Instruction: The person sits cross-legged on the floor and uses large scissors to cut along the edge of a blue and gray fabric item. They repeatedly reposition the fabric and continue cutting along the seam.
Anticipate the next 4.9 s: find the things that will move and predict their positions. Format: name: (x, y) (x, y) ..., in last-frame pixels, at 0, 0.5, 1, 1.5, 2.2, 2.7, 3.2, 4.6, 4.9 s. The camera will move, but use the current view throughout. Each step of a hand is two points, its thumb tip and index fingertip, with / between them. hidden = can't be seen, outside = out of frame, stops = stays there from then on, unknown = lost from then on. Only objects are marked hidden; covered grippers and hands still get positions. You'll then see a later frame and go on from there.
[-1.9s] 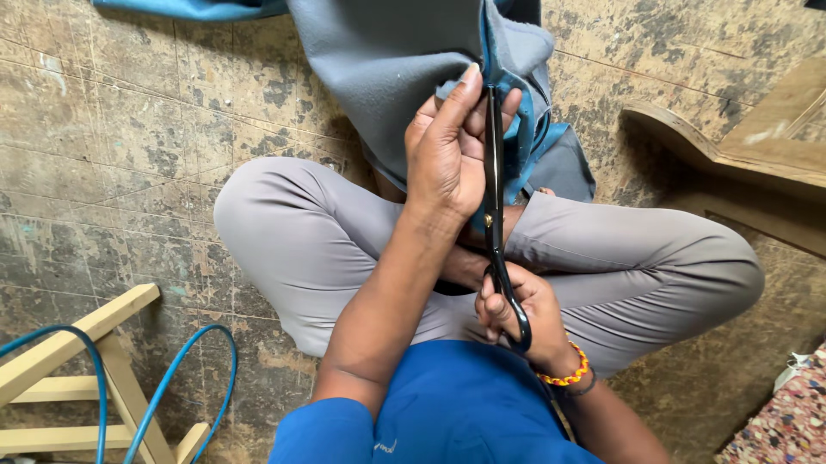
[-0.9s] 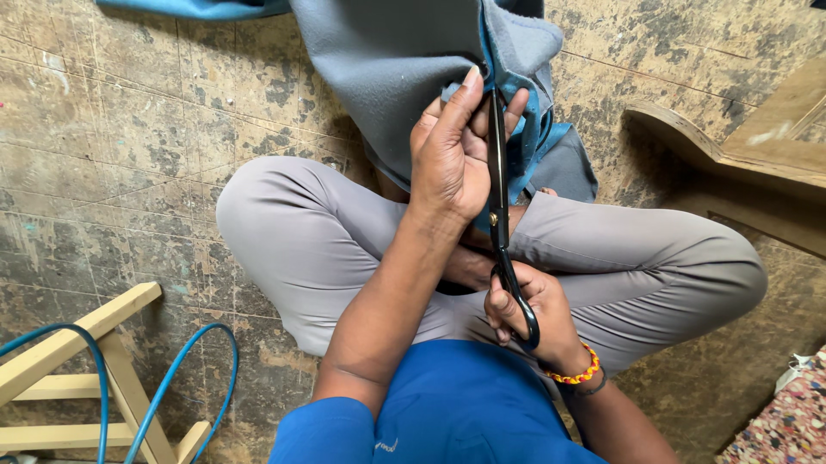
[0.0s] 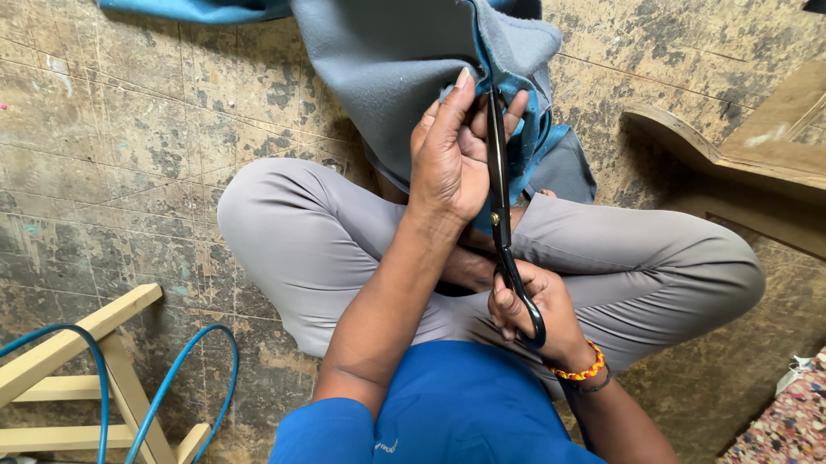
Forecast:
large black scissors: (501, 217) (503, 215) (503, 215) (501, 212) (540, 21) (507, 28) (592, 75) (513, 212) (517, 211)
blue and gray fabric cover: (423, 62) (426, 60) (418, 60) (415, 60) (406, 92) (381, 103) (393, 139) (381, 40) (379, 48)
left hand: (461, 82)/(469, 92) (465, 83)/(474, 94) (453, 86)/(460, 99) (452, 88)/(461, 99) (484, 131)/(474, 134) (496, 155)/(498, 147) (478, 167)/(470, 161) (448, 72)/(467, 69) (452, 79)/(476, 83)
right hand: (497, 292)/(503, 301) (498, 291)/(505, 299) (502, 290)/(508, 301) (494, 291)/(503, 299) (490, 152)/(522, 142) (469, 147)/(497, 142) (484, 157)/(513, 157) (500, 306)/(509, 300) (504, 300)/(512, 298)

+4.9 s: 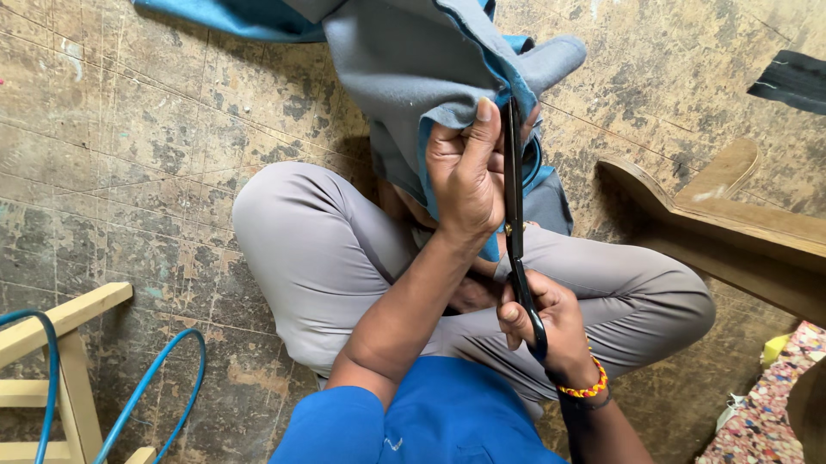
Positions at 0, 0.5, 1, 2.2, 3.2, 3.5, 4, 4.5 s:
large black scissors: (515, 228) (517, 227) (511, 234) (560, 235) (605, 208) (550, 81) outside (394, 113)
blue and gray fabric cover: (429, 77) (428, 81) (422, 85) (432, 112) (444, 128) (429, 116) (412, 92) (306, 180)
left hand: (484, 108)/(503, 114) (481, 113)/(496, 118) (476, 114)/(482, 125) (492, 158)/(501, 154) (480, 169)/(484, 167) (494, 140)/(507, 159) (479, 143)/(471, 102) (312, 300)/(276, 283)
right hand: (501, 305)/(506, 307) (505, 303)/(514, 309) (507, 310)/(514, 315) (522, 285)/(572, 277) (542, 261)/(569, 255) (504, 192)/(538, 178) (537, 109)/(563, 105) (429, 222)/(444, 202)

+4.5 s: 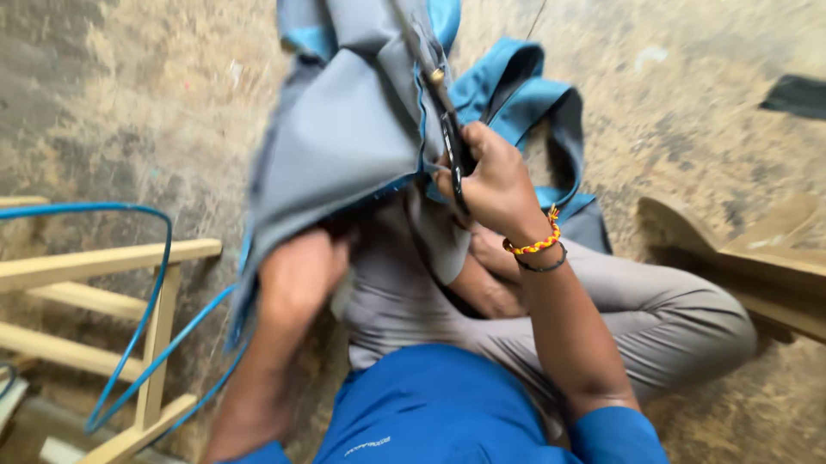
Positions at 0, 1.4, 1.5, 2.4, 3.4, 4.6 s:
large black scissors: (436, 80) (492, 161) (485, 158) (448, 268) stops
blue and gray fabric cover: (368, 129) (386, 170) (385, 169) (392, 148) (384, 155) (383, 158)
left hand: (354, 233)/(330, 219) (428, 227)/(424, 221) (421, 215)/(419, 215) (419, 153)/(431, 155) (414, 157)/(423, 165) (405, 156)/(436, 168)
right hand: (454, 173)/(467, 156) (436, 229)/(454, 222) (436, 233)/(454, 224) (446, 339)/(446, 336) (438, 332)/(447, 337) (445, 335)/(453, 339)

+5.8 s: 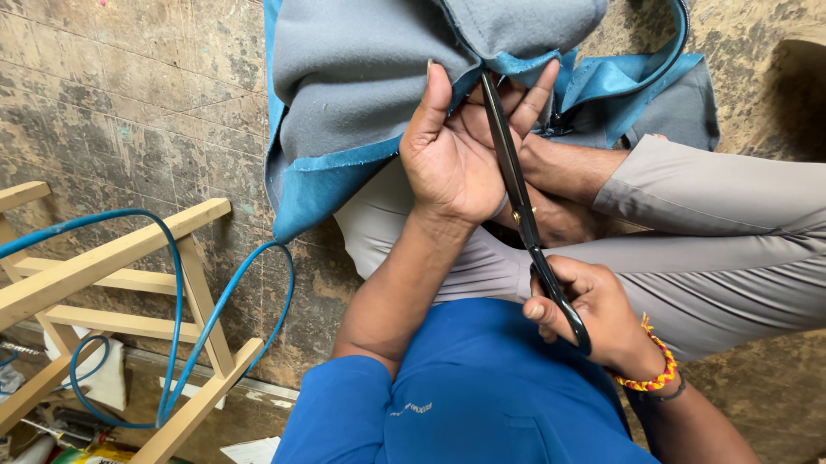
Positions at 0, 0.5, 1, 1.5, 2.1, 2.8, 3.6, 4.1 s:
large black scissors: (523, 214) (523, 214) (522, 215) (523, 216) (523, 216) (630, 126) (583, 3) outside
blue and gray fabric cover: (398, 71) (397, 70) (397, 72) (398, 72) (400, 74) (409, 70) (419, 49) (418, 34)
left hand: (431, 75)/(484, 70) (430, 80)/(488, 76) (426, 80)/(486, 70) (421, 82)/(482, 62) (424, 83)/(484, 66) (425, 101)/(475, 86) (471, 109)/(477, 106) (454, 95)/(463, 87)
right hand: (524, 306)/(541, 308) (528, 310)/(541, 308) (523, 307)/(539, 309) (529, 313)/(542, 313) (524, 313)/(540, 313) (537, 231)/(569, 214) (497, 123)/(522, 121) (496, 111)/(522, 107)

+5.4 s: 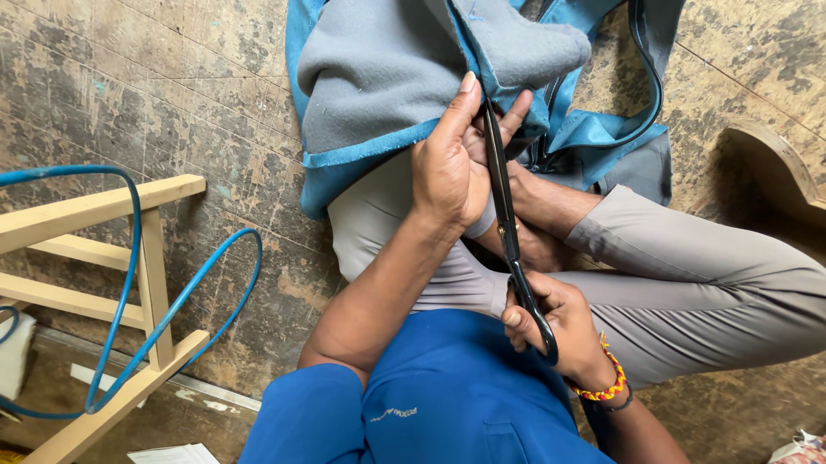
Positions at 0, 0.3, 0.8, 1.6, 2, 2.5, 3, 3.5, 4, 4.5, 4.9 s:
large black scissors: (506, 226) (504, 226) (508, 229) (508, 226) (626, 141) outside outside outside (555, 150) (486, 201) (482, 203)
blue and gray fabric cover: (419, 71) (419, 70) (417, 70) (416, 71) (420, 80) (418, 53) (431, 50) (443, 25) (410, 9) (405, 20) (409, 29)
left hand: (464, 87)/(485, 86) (464, 89)/(485, 86) (460, 87)/(481, 78) (457, 87)/(474, 92) (457, 110)/(477, 96) (456, 112)/(482, 102) (489, 87)/(519, 94) (461, 79)/(462, 72) (439, 7)/(451, 1) (435, 22)/(448, 25) (445, 41)/(455, 38)
right hand: (505, 313)/(513, 317) (502, 311)/(513, 315) (508, 317)/(516, 318) (503, 308)/(520, 315) (525, 228)/(555, 214) (487, 99)/(514, 91) (505, 96)/(528, 92) (493, 78)/(518, 74) (511, 236)/(520, 229) (492, 290)/(492, 293) (489, 290)/(492, 296)

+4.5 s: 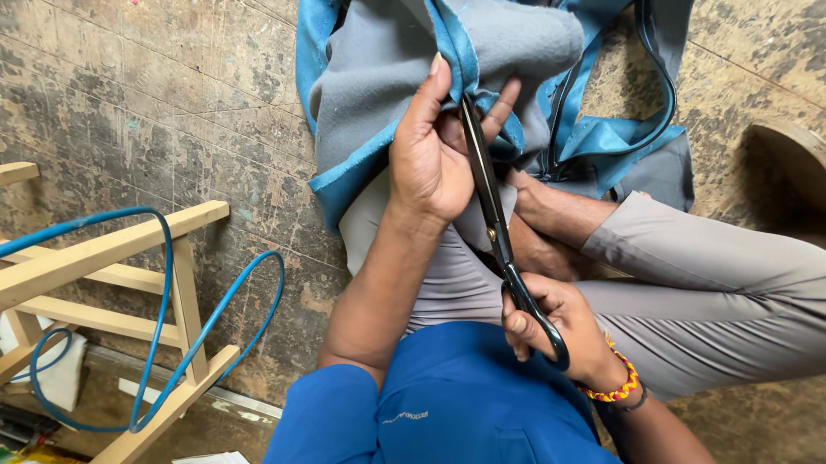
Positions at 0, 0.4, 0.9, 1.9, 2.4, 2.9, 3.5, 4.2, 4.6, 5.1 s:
large black scissors: (497, 229) (494, 230) (496, 232) (510, 233) (513, 234) (511, 230) (513, 230) (544, 219) (530, 27) (538, 0)
blue and gray fabric cover: (407, 71) (411, 76) (406, 89) (401, 93) (402, 95) (403, 94) (404, 91) (404, 94) (413, 85) (414, 68)
left hand: (435, 70)/(447, 73) (446, 83)/(456, 81) (444, 83)/(461, 63) (448, 88)/(468, 82) (450, 88)/(469, 79) (450, 88)/(467, 76) (449, 87)/(469, 83) (449, 92)/(467, 67) (455, 113)/(470, 103) (472, 111)/(490, 112)
right hand: (506, 320)/(508, 320) (504, 319)/(508, 322) (500, 319)/(508, 322) (512, 326)/(520, 325) (514, 322)/(524, 325) (512, 315)/(525, 321) (519, 324)/(531, 325) (506, 291)/(524, 284) (488, 154)/(521, 133) (506, 128)/(530, 114)

